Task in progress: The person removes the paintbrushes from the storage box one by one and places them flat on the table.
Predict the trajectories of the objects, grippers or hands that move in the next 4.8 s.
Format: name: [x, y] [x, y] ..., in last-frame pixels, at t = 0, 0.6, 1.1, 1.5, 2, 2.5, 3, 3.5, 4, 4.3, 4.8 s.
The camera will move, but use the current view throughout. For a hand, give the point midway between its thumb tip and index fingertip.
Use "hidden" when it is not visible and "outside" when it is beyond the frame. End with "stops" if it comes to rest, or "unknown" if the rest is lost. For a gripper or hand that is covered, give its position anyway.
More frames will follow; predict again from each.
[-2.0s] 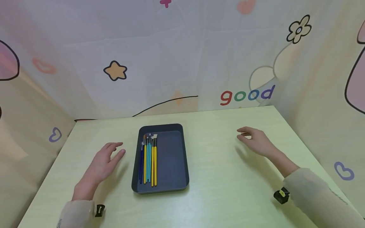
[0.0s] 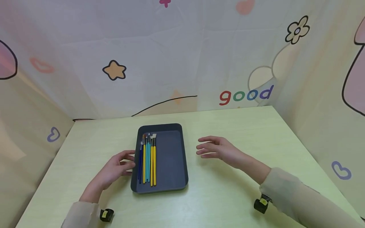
yellow wide-tip paintbrush: [155, 160] [155, 160] [155, 160] [155, 160] [152, 160] [148, 158] [144, 158] [141, 159] [143, 160] [144, 160] [148, 161]
right hand: [201, 141] [184, 144] [172, 148] [166, 147] [161, 148] [155, 150] [150, 153] [146, 155] [146, 156] [148, 156] [152, 156]

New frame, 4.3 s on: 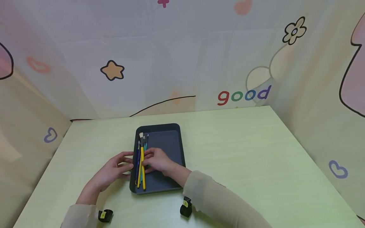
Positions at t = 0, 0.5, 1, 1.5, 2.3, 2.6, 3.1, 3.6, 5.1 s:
yellow wide-tip paintbrush: [143, 161] [147, 162] [153, 159] [161, 157] [175, 156] [179, 155] [188, 153] [193, 154] [194, 155]
right hand: [146, 156] [150, 156] [156, 153] [163, 151] [177, 150] [180, 149] [189, 148] [194, 150] [195, 150]

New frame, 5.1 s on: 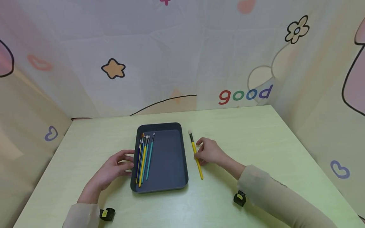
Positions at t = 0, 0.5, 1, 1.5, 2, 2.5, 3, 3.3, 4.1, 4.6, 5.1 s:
thin teal paintbrush: [151, 156] [151, 156] [151, 156] [151, 156] [151, 156] [151, 156] [147, 156] [143, 158] [141, 159] [141, 162] [144, 163]
right hand: [196, 149] [193, 150] [192, 145] [180, 144] [166, 150] [159, 151] [154, 151] [150, 153] [145, 157] stops

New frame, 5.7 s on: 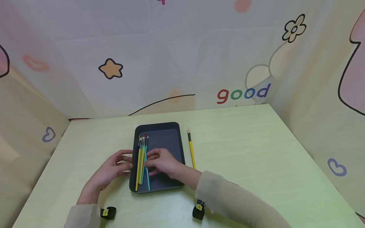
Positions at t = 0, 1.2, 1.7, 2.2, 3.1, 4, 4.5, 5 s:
thin teal paintbrush: [147, 163] [176, 154] [188, 151] [198, 151] [202, 151] stops
right hand: [149, 157] [178, 148] [188, 146] [197, 146] [201, 147] [201, 147] [199, 144] [189, 141]

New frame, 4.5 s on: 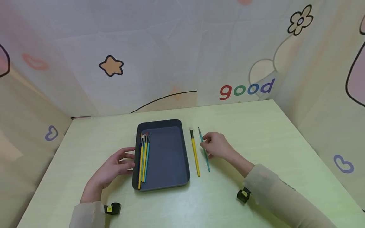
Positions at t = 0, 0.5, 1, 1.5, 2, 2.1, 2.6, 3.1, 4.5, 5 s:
right hand: [201, 141] [192, 138] [174, 144] [162, 150] [156, 150] [155, 149] [150, 152] [148, 153] [150, 150] [154, 151]

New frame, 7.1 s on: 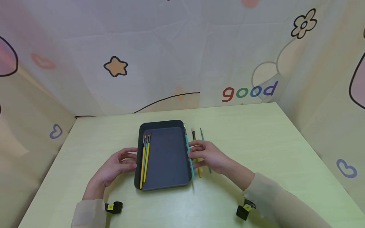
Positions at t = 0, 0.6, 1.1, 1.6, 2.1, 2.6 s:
teal white-tip paintbrush: [189, 152] [206, 148] [211, 149] [214, 148] stops
right hand: [190, 148] [205, 145] [210, 145] [213, 145] stops

